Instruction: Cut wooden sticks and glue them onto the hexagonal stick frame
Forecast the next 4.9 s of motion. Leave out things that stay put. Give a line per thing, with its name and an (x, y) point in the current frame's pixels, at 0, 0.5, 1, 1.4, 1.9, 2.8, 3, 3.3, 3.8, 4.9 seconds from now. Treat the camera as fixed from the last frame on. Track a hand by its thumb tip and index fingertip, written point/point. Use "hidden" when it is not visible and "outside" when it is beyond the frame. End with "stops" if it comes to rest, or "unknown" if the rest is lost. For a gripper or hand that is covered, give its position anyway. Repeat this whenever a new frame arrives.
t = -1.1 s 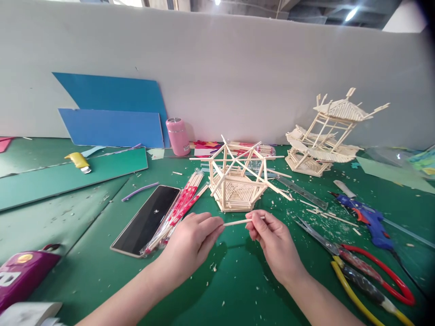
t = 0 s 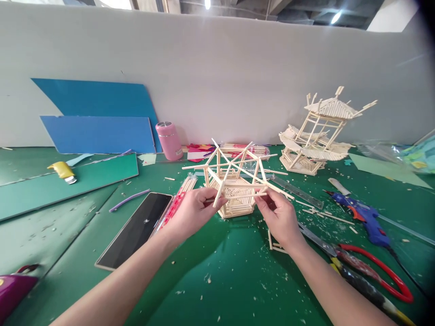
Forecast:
thin wooden stick: (238, 197) (236, 195) (234, 192) (235, 192) (235, 192) (235, 191) (235, 191) (235, 191) (233, 191) (229, 191)
left hand: (226, 200)/(223, 210) (228, 199)/(220, 208) (226, 200)/(221, 192) (230, 193)/(229, 188) (232, 191)/(228, 203) (228, 193)/(228, 203) (229, 193)/(227, 207) (228, 192)/(228, 207) (229, 192)/(228, 206) (228, 193)/(228, 199)
right hand: (257, 198)/(255, 194) (257, 199)/(250, 200) (250, 191)/(246, 194) (250, 191)/(245, 195) (251, 191)/(245, 194) (251, 190)/(245, 194) (251, 190)/(245, 194) (251, 190)/(245, 194) (249, 191)/(243, 194) (246, 191)/(242, 194)

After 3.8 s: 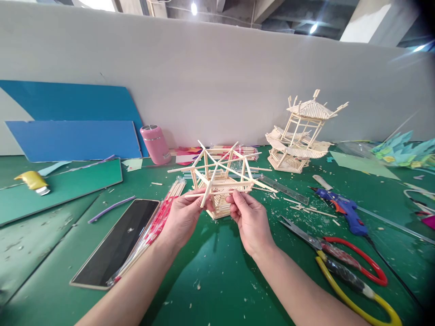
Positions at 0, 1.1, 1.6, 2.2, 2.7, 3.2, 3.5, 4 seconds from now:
left hand: (215, 195)/(214, 208) (214, 195)/(214, 202) (214, 196)/(213, 206) (213, 195)/(214, 206) (208, 198)/(203, 191) (211, 200)/(209, 200) (214, 197)/(208, 206) (215, 195)/(211, 204)

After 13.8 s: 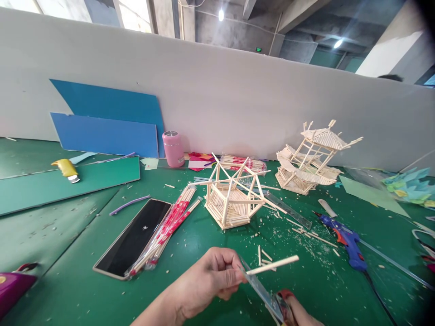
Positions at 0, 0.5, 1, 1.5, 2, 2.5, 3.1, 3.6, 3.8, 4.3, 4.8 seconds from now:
thin wooden stick: (262, 269) (248, 245) (266, 274) (238, 271) (237, 270) (241, 283) (257, 259) (251, 262) (250, 255) (253, 230) (243, 215)
short wooden stick offcut: hidden hidden hidden hidden hidden hidden (211, 253) (199, 254) stops
left hand: (250, 275)/(243, 282) (240, 255)/(237, 269) (253, 273)/(252, 287) (231, 273)/(230, 289) (225, 274)/(227, 291) (231, 283)/(228, 302) (212, 251)/(212, 257) (252, 260)/(254, 267) (245, 250)/(245, 259) (252, 229)/(255, 233) (231, 219)/(225, 208)

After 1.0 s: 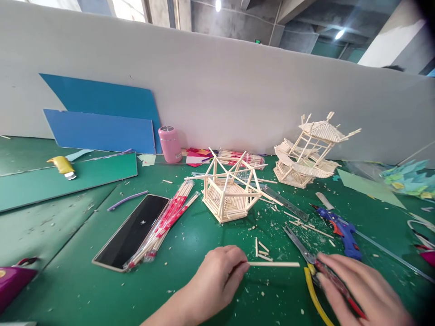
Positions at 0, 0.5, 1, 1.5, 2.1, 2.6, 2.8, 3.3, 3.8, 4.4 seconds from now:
thin wooden stick: (262, 264) (235, 262) (233, 261) (237, 273) (253, 250) (246, 253) (246, 246) (248, 222) (240, 208) (236, 205)
short wooden stick offcut: hidden hidden hidden hidden (208, 245) (196, 245) stops
left hand: (248, 263)/(247, 276) (227, 263)/(226, 279) (221, 265)/(224, 280) (227, 273)/(225, 290) (209, 243)/(210, 249) (247, 250)/(250, 257) (240, 241)/(241, 250) (247, 220)/(251, 224) (228, 212)/(221, 202) (230, 205)/(232, 204)

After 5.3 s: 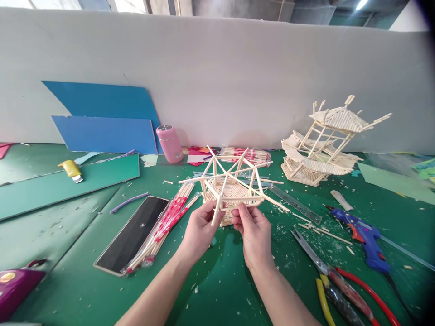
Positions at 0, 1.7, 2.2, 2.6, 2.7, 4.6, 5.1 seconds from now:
thin wooden stick: (235, 207) (241, 260) (236, 259) (236, 260) (237, 262) (236, 274) (238, 288)
left hand: (228, 211)/(228, 206) (245, 262)/(251, 276) (238, 261)/(247, 270) (238, 264)/(248, 272) (239, 267)/(249, 275) (241, 289)/(250, 302) (251, 294)/(260, 320)

